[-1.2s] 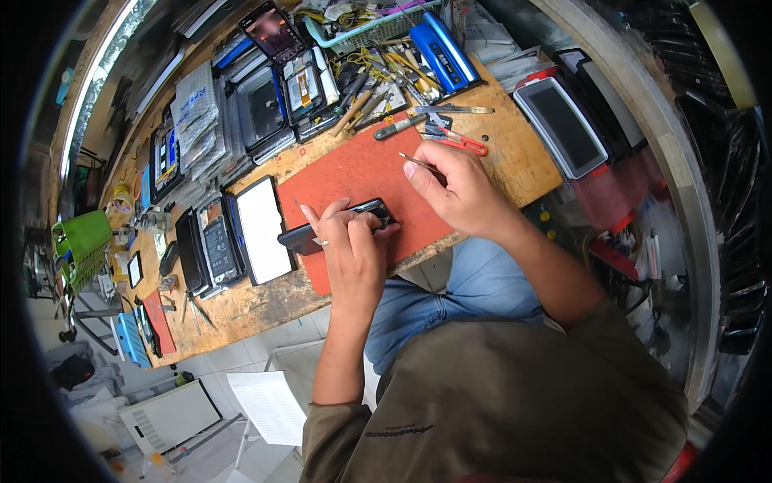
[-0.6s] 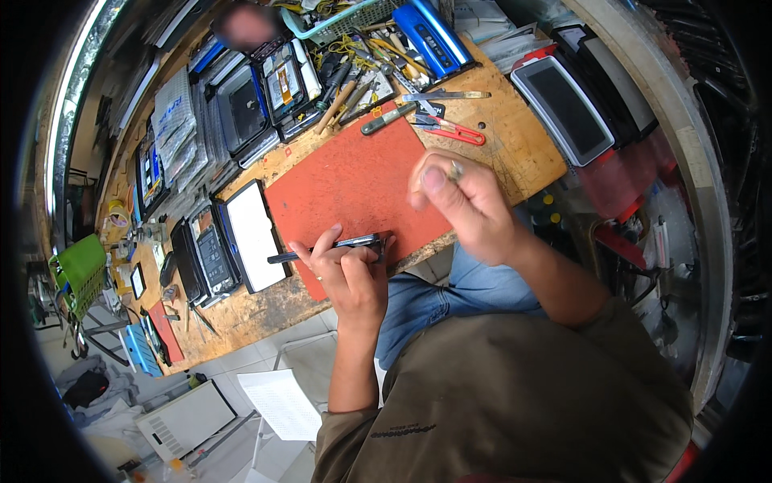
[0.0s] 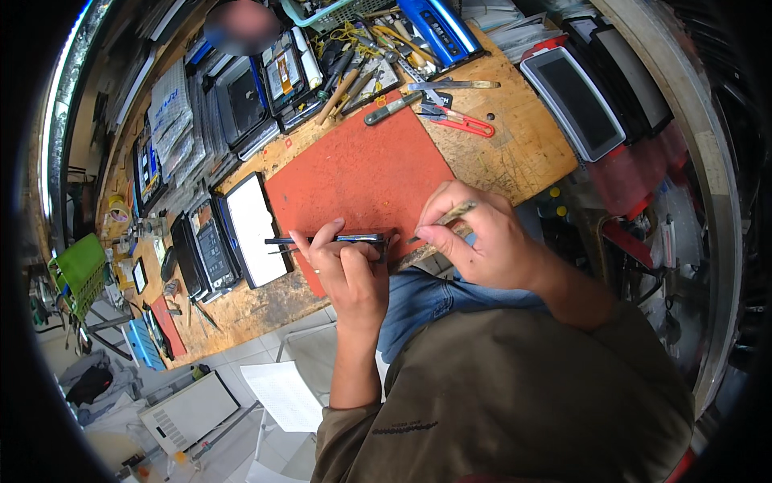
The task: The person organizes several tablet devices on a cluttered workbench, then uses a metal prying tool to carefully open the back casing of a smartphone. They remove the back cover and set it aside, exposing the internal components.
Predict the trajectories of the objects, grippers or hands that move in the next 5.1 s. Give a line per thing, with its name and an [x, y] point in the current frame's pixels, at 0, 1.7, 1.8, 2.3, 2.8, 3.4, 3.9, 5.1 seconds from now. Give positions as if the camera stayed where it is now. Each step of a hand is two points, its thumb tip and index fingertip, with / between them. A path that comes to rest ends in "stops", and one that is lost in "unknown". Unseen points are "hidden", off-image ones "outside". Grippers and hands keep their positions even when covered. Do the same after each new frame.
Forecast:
smartphone body: [328, 240] [325, 226] [324, 221] [323, 221] [324, 221] [323, 214] [352, 233] [333, 176]
phone back cover: [326, 250] [329, 243] [336, 241] [335, 244] [339, 245] [339, 233] [348, 210] [356, 138]
metal prying tool: [444, 220] [390, 198] [390, 194] [391, 191] [392, 191] [393, 168] hidden hidden
left hand: [369, 243]/[368, 255] [362, 246]/[351, 238] [363, 247]/[353, 238] [355, 257]/[354, 229] [363, 258]/[359, 235] [305, 261]/[297, 250] [298, 242]/[265, 197] [360, 184]/[291, 138]
right hand: [421, 231]/[434, 221] [372, 211]/[377, 203] [371, 209]/[375, 201] [376, 206]/[380, 199] [373, 208]/[379, 199] [375, 181]/[375, 175] [375, 238]/[371, 188] [388, 182]/[395, 172]

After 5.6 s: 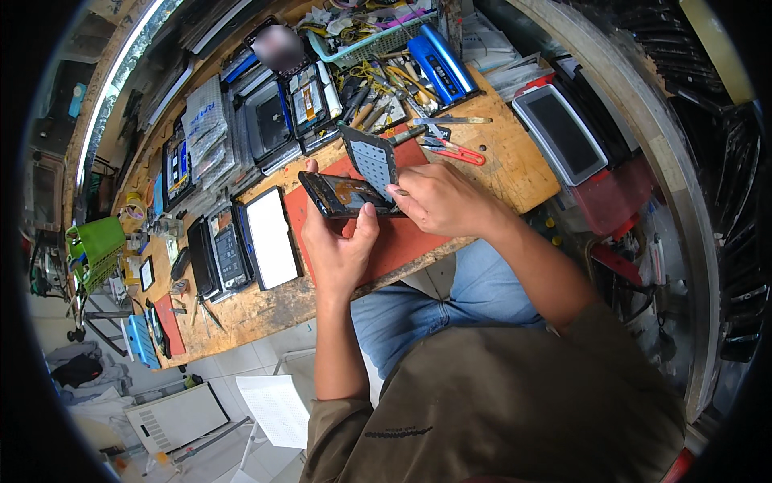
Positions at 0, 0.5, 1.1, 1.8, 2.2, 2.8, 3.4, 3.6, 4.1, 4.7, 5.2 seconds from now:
smartphone body: [345, 194] [346, 197] [344, 199] [346, 215] [342, 214] [332, 222] [329, 226] [331, 226] [338, 235] [334, 231] [334, 224]
phone back cover: [372, 162] [374, 162] [360, 174] [368, 192] [366, 191] [359, 196] [356, 199] [359, 198] [361, 204] [358, 201] [361, 197]
metal prying tool: hidden hidden hidden [457, 174] [464, 247] [418, 285] [416, 284] [422, 290] [424, 290] [442, 245] [435, 287]
left hand: [367, 205]/[308, 159] [366, 207]/[309, 162] [376, 210]/[313, 165] [391, 215]/[342, 187] [388, 212]/[335, 188] [383, 217]/[330, 194] [381, 219]/[321, 191] [385, 219]/[324, 194] [390, 224]/[328, 202] [385, 220]/[318, 195] [387, 217]/[323, 192]
right hand: [393, 195]/[402, 192] [393, 193]/[404, 193] [392, 207]/[401, 200] [436, 176]/[435, 190] [443, 236]/[442, 225] [409, 251]/[414, 244] [408, 253]/[414, 243] [412, 257]/[417, 247] [416, 257]/[420, 244] [424, 232]/[429, 229] [420, 260]/[424, 247]

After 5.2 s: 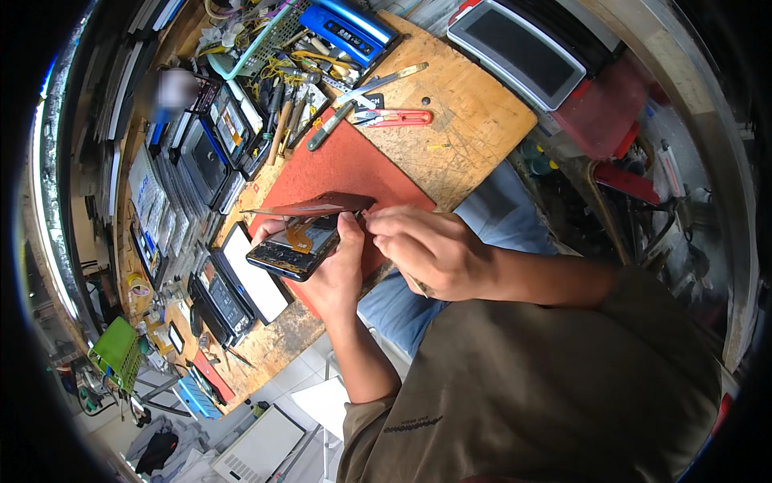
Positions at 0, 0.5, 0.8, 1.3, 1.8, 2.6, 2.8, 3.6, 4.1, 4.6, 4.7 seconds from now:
smartphone body: [297, 245] [297, 248] [297, 250] [294, 246] [300, 234] [305, 228] [304, 228] [315, 230] [320, 233] [309, 235] [294, 191]
phone back cover: [314, 205] [316, 208] [312, 211] [307, 209] [300, 186] [317, 197] [296, 185] [298, 168] [302, 143] [326, 93] [333, 105]
metal prying tool: [417, 283] [397, 283] [398, 244] [401, 189] [387, 175] [344, 193] [345, 183] [351, 142] [355, 117] [378, 88] [376, 97]
left hand: [347, 216]/[274, 217] [353, 217]/[280, 218] [349, 219]/[277, 215] [343, 217]/[281, 206] [340, 223]/[276, 215] [343, 216]/[282, 208] [333, 217]/[279, 210] [338, 230]/[281, 215] [340, 234]/[284, 220] [271, 271]/[263, 233] [258, 280]/[251, 248]
right hand: [393, 256]/[391, 242] [388, 250]/[384, 235] [387, 234]/[384, 222] [381, 197]/[387, 197] [376, 191]/[383, 190] [357, 203]/[351, 185] [353, 195]/[362, 189] [358, 181]/[360, 175] [351, 151]/[363, 149] [362, 108]/[366, 121] [362, 113]/[363, 126]

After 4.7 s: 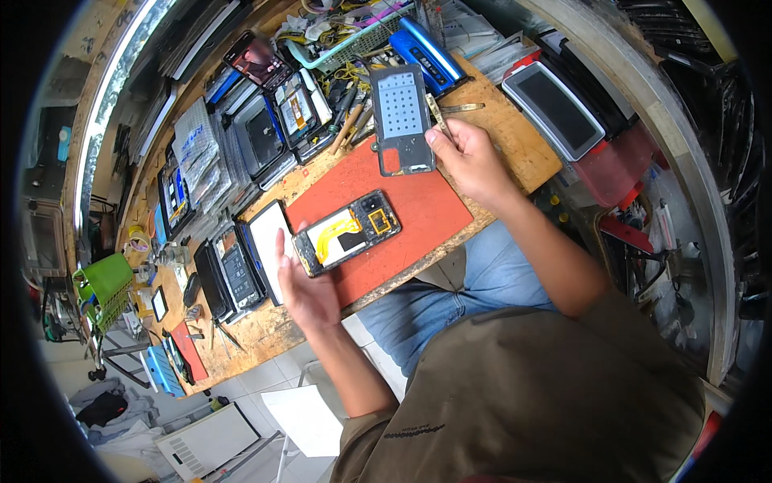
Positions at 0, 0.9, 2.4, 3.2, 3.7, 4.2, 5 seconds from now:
phone back cover: [402, 118] [321, 205] [360, 253] stops
metal prying tool: [439, 121] [446, 147] stops
left hand: [288, 256]/[284, 227] [336, 253]/[344, 244] [405, 303]/[379, 281] [403, 291]/[382, 278] [401, 296]/[381, 282] stops
right hand: [425, 131]/[422, 143] [382, 241]/[353, 203] [486, 309]/[469, 307] [481, 305]/[461, 299] [494, 299]/[473, 296] [488, 298]/[467, 294] [494, 296]/[473, 289]

